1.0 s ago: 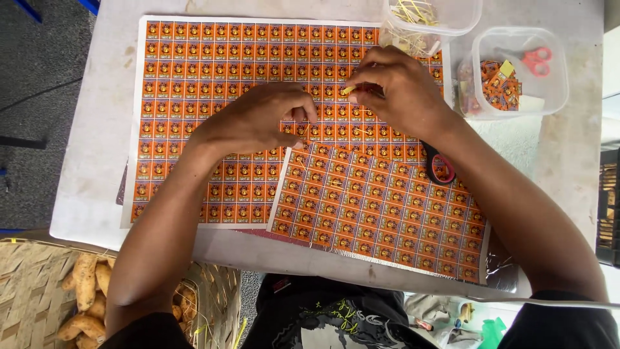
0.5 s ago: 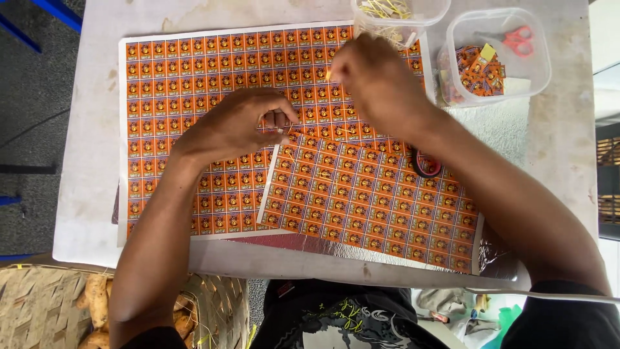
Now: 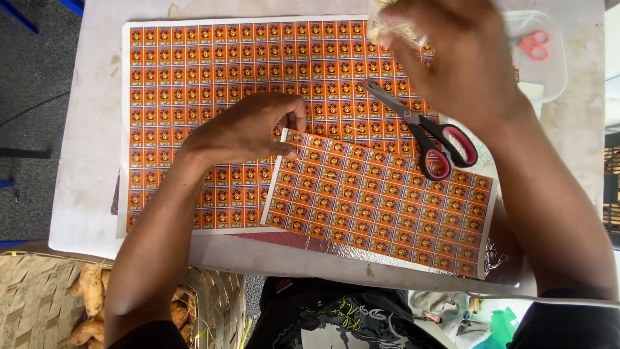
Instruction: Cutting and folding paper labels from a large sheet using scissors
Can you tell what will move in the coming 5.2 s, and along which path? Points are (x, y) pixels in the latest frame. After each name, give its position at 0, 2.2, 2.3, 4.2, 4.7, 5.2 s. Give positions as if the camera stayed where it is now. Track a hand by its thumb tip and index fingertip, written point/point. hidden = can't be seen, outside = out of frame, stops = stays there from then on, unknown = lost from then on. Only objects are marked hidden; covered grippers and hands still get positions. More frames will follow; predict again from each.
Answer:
small orange label sheet: (380, 204) (391, 213) stops
left hand: (293, 155)/(297, 136) (297, 138)/(301, 124) (298, 136)/(298, 129) (298, 116)/(303, 99) (297, 91)/(293, 95) (307, 84)/(307, 83)
right hand: (382, 33)/(385, 18) (429, 18)/(415, 32) (371, 110)/(366, 111) (361, 58)/(361, 58) unknown

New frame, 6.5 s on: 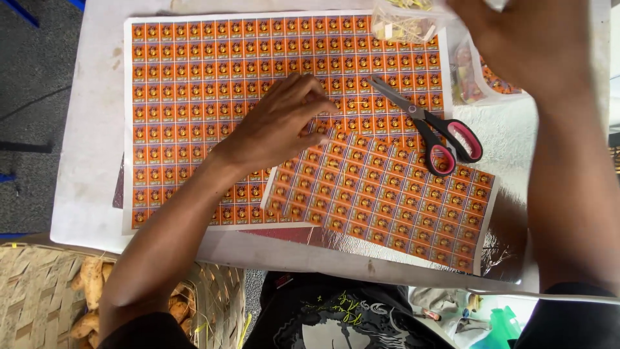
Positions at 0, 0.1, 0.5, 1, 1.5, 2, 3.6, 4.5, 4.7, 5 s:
small orange label sheet: (381, 200) (380, 197) (373, 194) (375, 191) (371, 184) (370, 183) (363, 168) (342, 147) (327, 125) (327, 116)
large black and pink scissors: (424, 118) (424, 118) (424, 118) (424, 118) (424, 118) (424, 118) (424, 118) (433, 118) (438, 123) (451, 112)
left hand: (325, 143)/(334, 116) (326, 139)/(332, 114) (326, 136)/(332, 111) (317, 157)/(329, 118) (325, 137)/(319, 105) (324, 127)/(323, 108) (310, 86)/(294, 101) (285, 75)/(273, 85) (262, 45)/(241, 57) (243, 28)/(237, 27)

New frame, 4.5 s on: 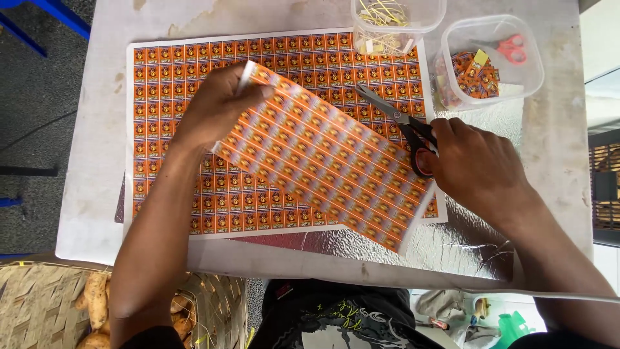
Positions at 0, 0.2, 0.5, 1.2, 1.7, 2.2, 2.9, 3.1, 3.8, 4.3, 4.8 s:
small orange label sheet: (325, 155) (309, 134) (308, 124) (313, 129) (344, 86) (372, 85) (320, 102) (292, 88) (253, 81) (271, 94) (273, 96)
large black and pink scissors: (409, 125) (414, 129) (424, 119) (428, 109) (500, 95) (555, 98) (440, 101) (428, 101) (365, 171) stops
left hand: (271, 91)/(260, 100) (249, 64)/(230, 76) (230, 51)/(224, 49) (243, 52)/(223, 36) (358, 241)/(361, 232) (424, 248)/(408, 192) (365, 169)/(374, 181) (337, 124)/(356, 131) (317, 131)/(321, 128) (336, 147)/(342, 150) (338, 144)/(341, 156)
right hand: (424, 152)/(445, 143) (423, 152)/(453, 151) (437, 148)/(451, 146) (403, 152)/(415, 132) (408, 127)/(428, 114) (428, 128)/(448, 115) (387, 154)/(397, 136) (403, 154)/(391, 133) (372, 212)/(366, 206) (370, 214)/(366, 213) (373, 215)/(368, 216)

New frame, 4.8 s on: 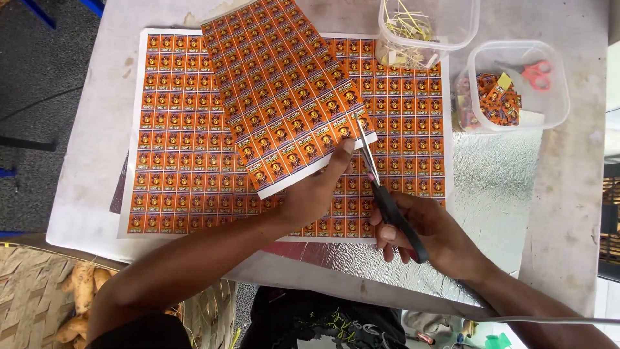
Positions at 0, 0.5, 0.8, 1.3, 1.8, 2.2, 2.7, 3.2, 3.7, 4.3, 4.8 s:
left hand: (350, 154)/(351, 165) (351, 145)/(351, 164) (353, 147)/(356, 159) (351, 147)/(352, 157) (351, 141)/(352, 151) (353, 143)/(355, 151) (353, 146)/(355, 153) (352, 154)/(352, 158) (351, 148)/(353, 155) (355, 146)/(353, 152) (355, 146)/(351, 150)

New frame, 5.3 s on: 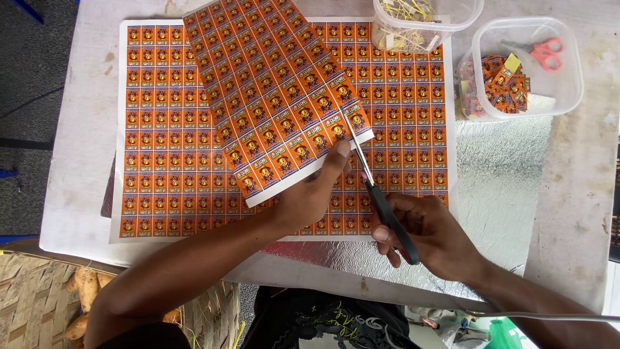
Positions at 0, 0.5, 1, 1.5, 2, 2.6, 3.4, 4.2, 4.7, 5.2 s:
small orange label sheet: (276, 99) (277, 102) (282, 104) (283, 104) (283, 105) (283, 105) (285, 103) (295, 104) stops
left hand: (347, 151)/(349, 153) (340, 151)/(347, 165) (342, 144)/(348, 164) (341, 145)/(348, 165) (343, 147)/(347, 162) (341, 149)/(346, 162) (343, 153)/(345, 176) (353, 158)/(354, 165) (351, 159)/(354, 160) (346, 161)/(350, 171)

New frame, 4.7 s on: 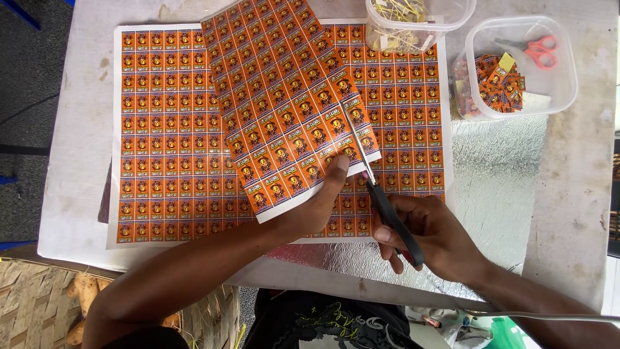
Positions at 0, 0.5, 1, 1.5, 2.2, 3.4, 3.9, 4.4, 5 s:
small orange label sheet: (289, 107) (289, 106) (291, 105) (292, 104) (300, 109) (300, 107) (312, 108) (346, 74) (334, 75)
large black and pink scissors: (374, 187) (374, 186) (374, 188) (372, 189) (377, 185) (376, 186) (387, 185) (412, 161) (416, 158)
left hand: (346, 161)/(350, 162) (341, 163)/(346, 173) (343, 158)/(351, 170) (342, 166)/(342, 172) (363, 189)/(355, 166) (358, 180)/(361, 159) (361, 176)/(375, 172) (314, 117)/(341, 110) (310, 95)/(307, 78)
right hand: (372, 233)/(374, 241) (373, 231)/(374, 240) (372, 232)/(373, 241) (372, 233)/(373, 242) (374, 231)/(371, 239) (373, 230)/(373, 239) (380, 223)/(375, 233) (406, 205)/(401, 211) (412, 198)/(407, 203)

